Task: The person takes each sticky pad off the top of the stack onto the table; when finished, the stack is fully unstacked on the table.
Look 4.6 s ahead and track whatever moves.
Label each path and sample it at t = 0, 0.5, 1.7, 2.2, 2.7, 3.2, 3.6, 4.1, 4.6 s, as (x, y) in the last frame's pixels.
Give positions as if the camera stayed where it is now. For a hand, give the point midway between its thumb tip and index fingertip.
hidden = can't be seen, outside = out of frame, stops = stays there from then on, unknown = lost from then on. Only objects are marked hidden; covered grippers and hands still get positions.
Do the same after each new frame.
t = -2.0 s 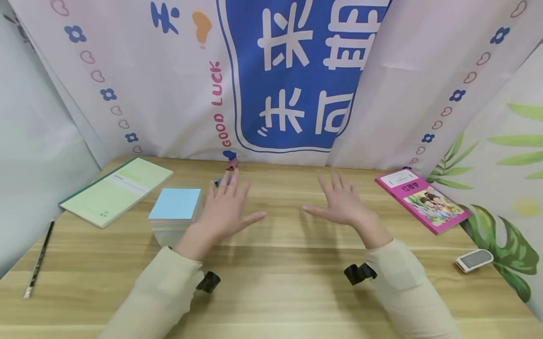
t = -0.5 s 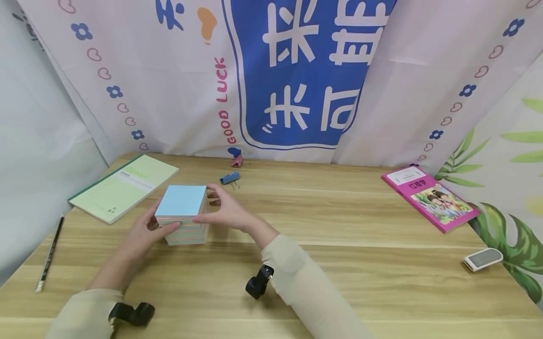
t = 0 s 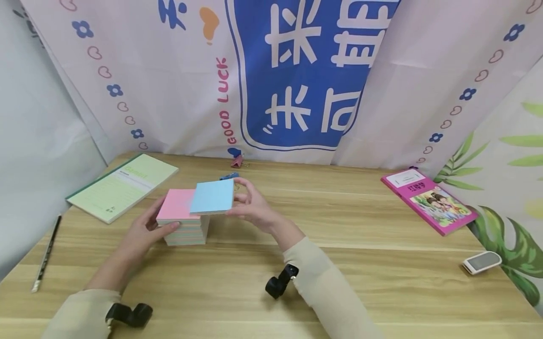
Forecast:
blue sticky pad: (212, 197) (267, 176) (256, 184) stops
pink sticky pad: (178, 204) (178, 204) (178, 204) (178, 204) (184, 205) (221, 200) (277, 182) (294, 180) (290, 183)
right hand: (224, 195) (273, 178) (267, 178) (204, 198) (194, 203) (229, 196) (283, 184) (298, 181) (294, 181)

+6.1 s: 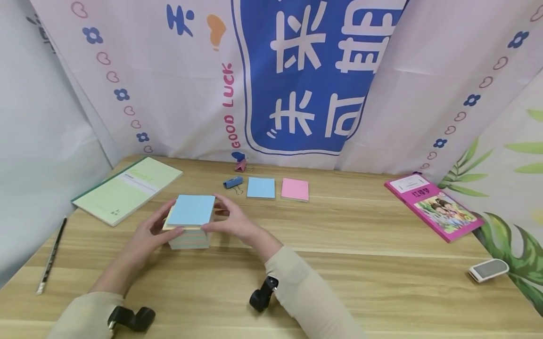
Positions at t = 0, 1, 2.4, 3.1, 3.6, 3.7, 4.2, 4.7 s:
blue sticky pad: (191, 210) (314, 190) (328, 191) stops
yellow sticky pad: hidden (187, 214) (187, 214) (187, 214) (187, 214) (187, 214) (208, 211) (278, 194)
right hand: (201, 208) (320, 192) (332, 186) (227, 206) (198, 212) (197, 212) (218, 209) (286, 195)

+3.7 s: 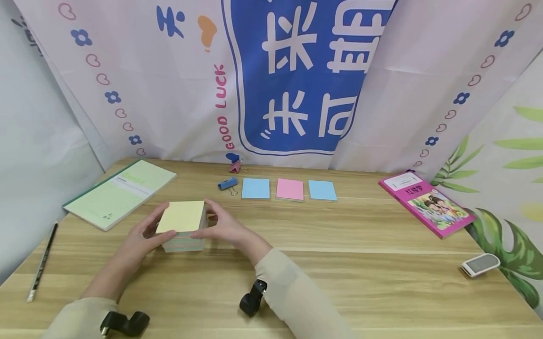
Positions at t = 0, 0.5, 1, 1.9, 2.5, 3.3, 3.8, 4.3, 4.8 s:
yellow sticky pad: (181, 217) (201, 213) (272, 195) (358, 188) stops
blue sticky pad: hidden (180, 220) (180, 220) (180, 220) (180, 220) (180, 220) (180, 220) (182, 219) (194, 217)
right hand: (191, 214) (212, 210) (280, 195) (364, 190) (366, 191) (305, 186) (220, 206) (190, 217) (202, 215)

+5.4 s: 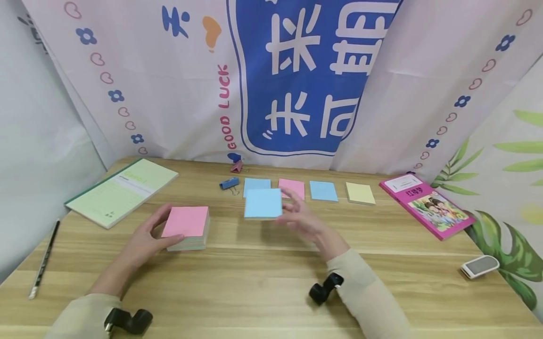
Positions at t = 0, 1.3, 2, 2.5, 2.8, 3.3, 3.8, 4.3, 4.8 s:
blue sticky pad: (263, 203) (394, 221) stops
pink sticky pad: (185, 221) (185, 221) (185, 221) (185, 221) (185, 221) (185, 221) (186, 222) (221, 221) (303, 208)
right hand: (271, 203) (402, 221) (410, 212) (346, 181) (281, 187) (205, 217) (194, 221) (227, 217) (308, 207)

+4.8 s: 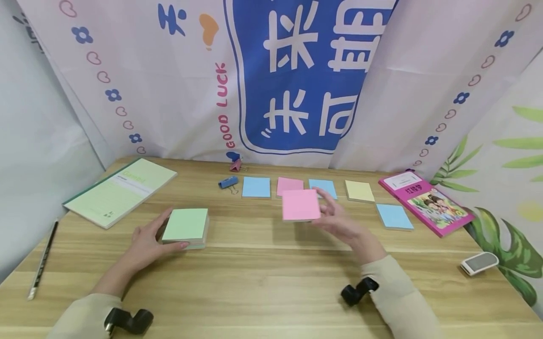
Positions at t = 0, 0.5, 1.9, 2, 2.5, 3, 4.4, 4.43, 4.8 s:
pink sticky pad: (301, 205) (354, 212) stops
green sticky pad: (186, 224) (186, 224) (186, 224) (186, 224) (186, 224) (185, 224) (299, 209) (302, 208) (315, 211)
right hand: (307, 205) (361, 213) (320, 189) (299, 191) (215, 213) (193, 223) (305, 209) (307, 208) (320, 209)

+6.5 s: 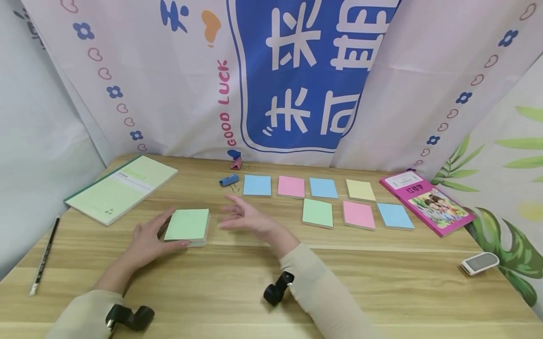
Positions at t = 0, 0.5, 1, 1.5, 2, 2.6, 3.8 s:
green sticky pad: (187, 224) (187, 224) (189, 224) (211, 217) (254, 208) (273, 211) (274, 212)
right hand: (216, 209) (195, 223) (196, 222) (220, 214) (262, 206) (280, 210) (208, 214)

